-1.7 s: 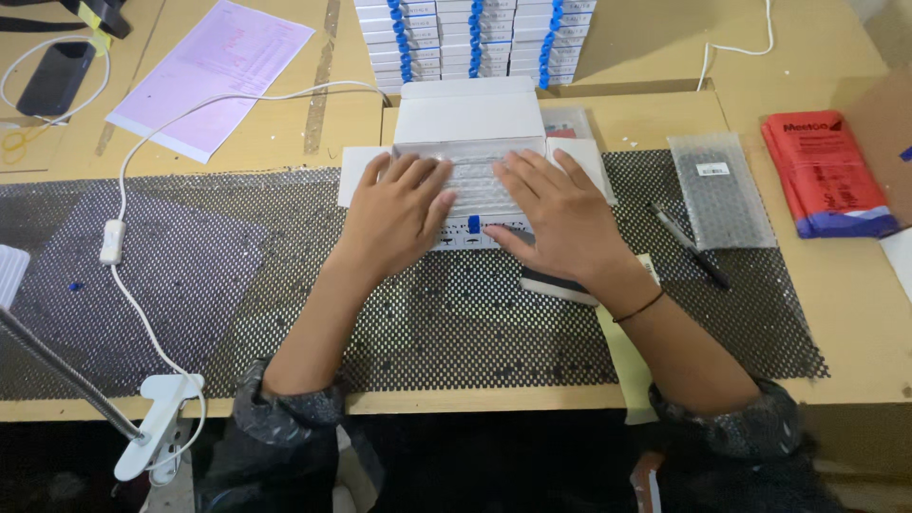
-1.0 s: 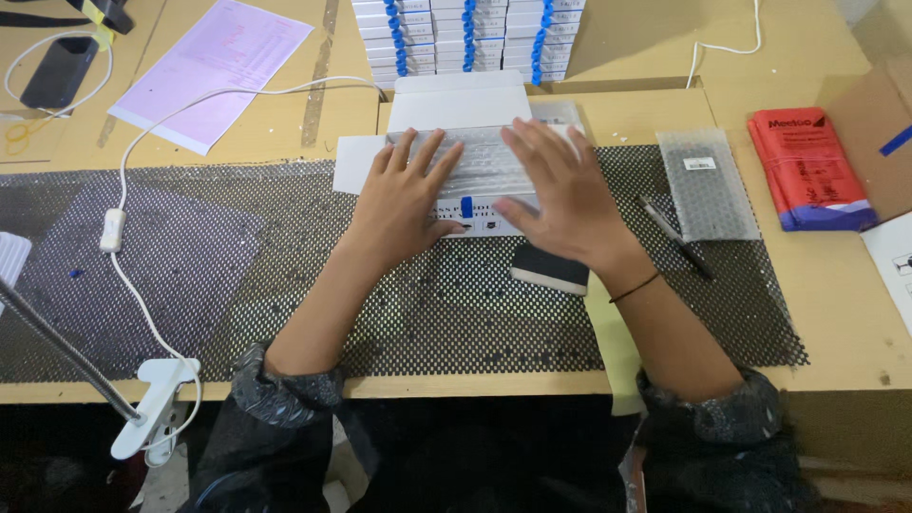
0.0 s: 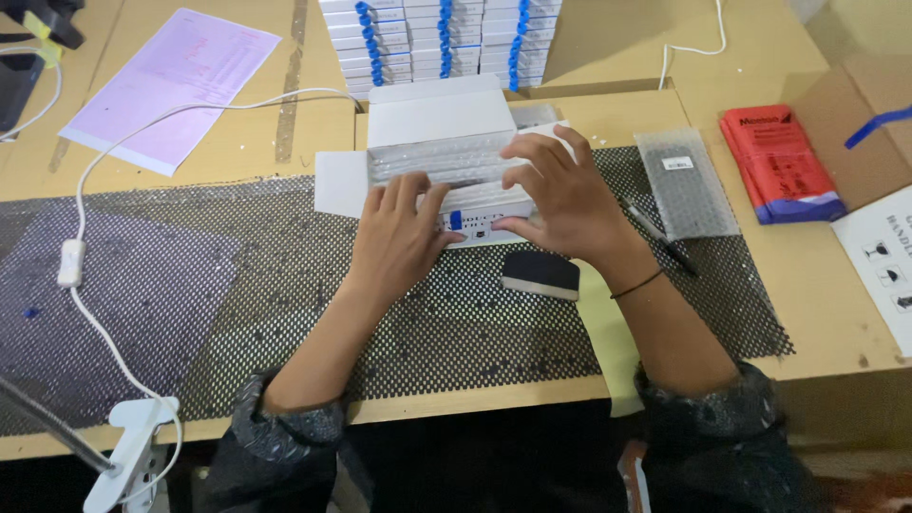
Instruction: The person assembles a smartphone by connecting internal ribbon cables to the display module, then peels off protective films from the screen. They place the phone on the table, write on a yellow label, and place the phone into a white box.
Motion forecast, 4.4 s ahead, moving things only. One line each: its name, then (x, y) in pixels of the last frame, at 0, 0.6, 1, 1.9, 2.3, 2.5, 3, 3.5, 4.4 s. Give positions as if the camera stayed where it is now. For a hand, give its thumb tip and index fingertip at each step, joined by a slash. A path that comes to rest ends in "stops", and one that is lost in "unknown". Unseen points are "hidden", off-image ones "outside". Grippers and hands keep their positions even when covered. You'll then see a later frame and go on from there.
white cardboard box with open flaps: (446, 178) (354, 139) (354, 148) (355, 161) stops
phone display with red backing: (536, 141) (536, 141) (534, 154) (446, 203) (464, 215) (471, 223) (545, 163) (515, 206) (432, 171)
clear bubble wrap sleeve: (534, 115) (534, 115) (547, 146) (472, 198) (476, 211) (483, 219) (478, 204) (436, 236) (445, 248)
left hand: (462, 238)/(445, 189) (389, 178)/(351, 176) (384, 189)/(354, 166) (464, 247)/(449, 168) (459, 245)/(471, 190) (460, 250)/(482, 203) (463, 251)/(458, 180) (477, 244)/(487, 198) (468, 239)/(417, 175)
right hand: (498, 223)/(507, 184) (553, 151)/(566, 122) (564, 156)/(588, 146) (525, 174)/(512, 167) (516, 194)/(506, 198) (510, 221)/(504, 219) (594, 119)/(581, 139) (545, 147)/(545, 164) (493, 220)/(482, 179)

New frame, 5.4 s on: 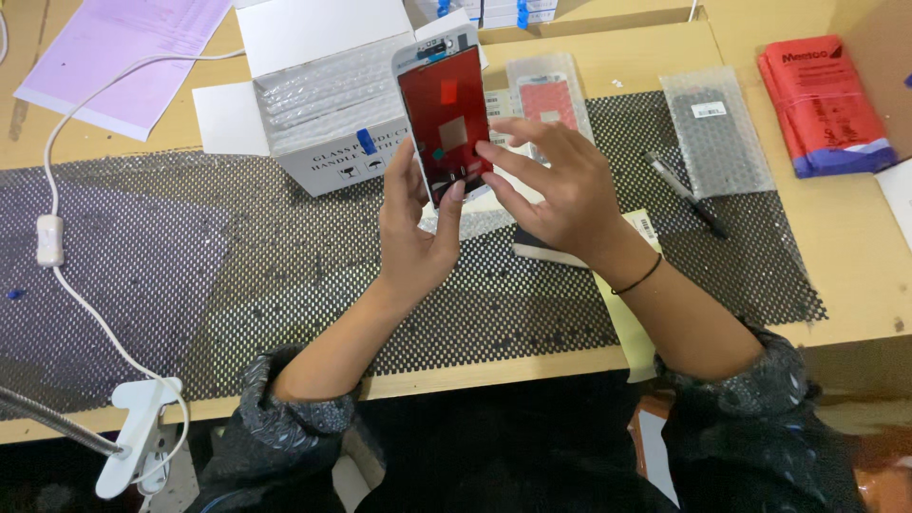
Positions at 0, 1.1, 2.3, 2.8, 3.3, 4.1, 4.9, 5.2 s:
phone display with red backing: (446, 118) (442, 143) (416, 131) (395, 128) (400, 136) (420, 159) (425, 161) (427, 149)
left hand: (455, 187)/(413, 130) (453, 188)/(414, 146) (441, 188)/(380, 137) (435, 186)/(366, 145) (434, 193)/(362, 148) (446, 229)/(357, 165) (443, 230)/(355, 164) (447, 226)/(364, 154)
right hand: (490, 168)/(479, 151) (472, 183)/(477, 185) (471, 206)/(484, 210) (470, 230)/(477, 230) (461, 242)/(467, 244) (494, 292)/(476, 289) (488, 286)/(476, 288) (489, 284)/(478, 282)

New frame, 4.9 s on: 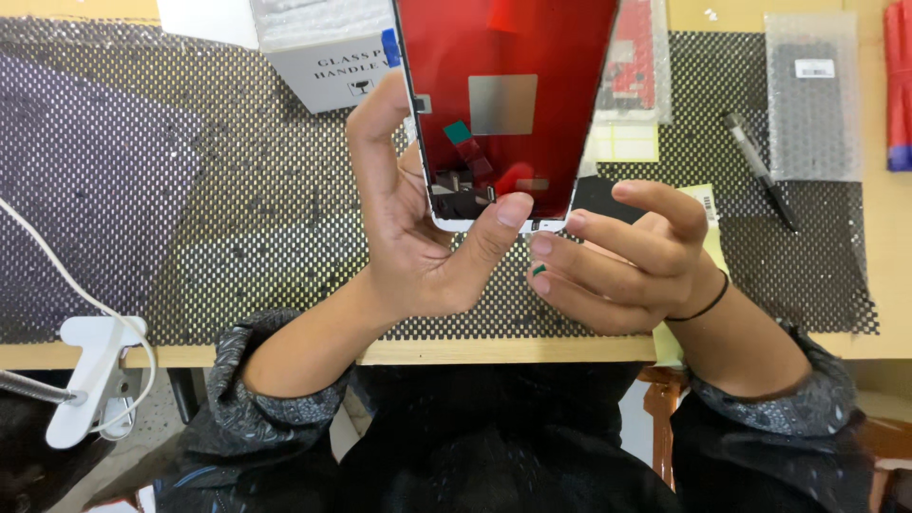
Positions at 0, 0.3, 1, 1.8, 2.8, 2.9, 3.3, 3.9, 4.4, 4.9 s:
phone display with red backing: (503, 93) (508, 75) (503, 82) (498, 86) (525, 101) (530, 101) (506, 76) (499, 65) (498, 63) (523, 72)
left hand: (514, 200)/(405, 86) (519, 195)/(417, 71) (514, 197)/(411, 72) (511, 198)/(408, 77) (529, 236)/(432, 100) (535, 238)/(441, 102) (520, 211)/(424, 66) (514, 169)/(434, 56) (516, 195)/(425, 59) (538, 208)/(462, 73)
right hand: (553, 276)/(539, 278) (554, 274)/(543, 272) (544, 256)/(524, 256) (543, 263)/(523, 263) (595, 251)/(612, 246) (607, 242)/(621, 234) (600, 225)/(608, 211) (591, 218)/(588, 208) (603, 195)/(609, 189) (600, 190)/(599, 189)

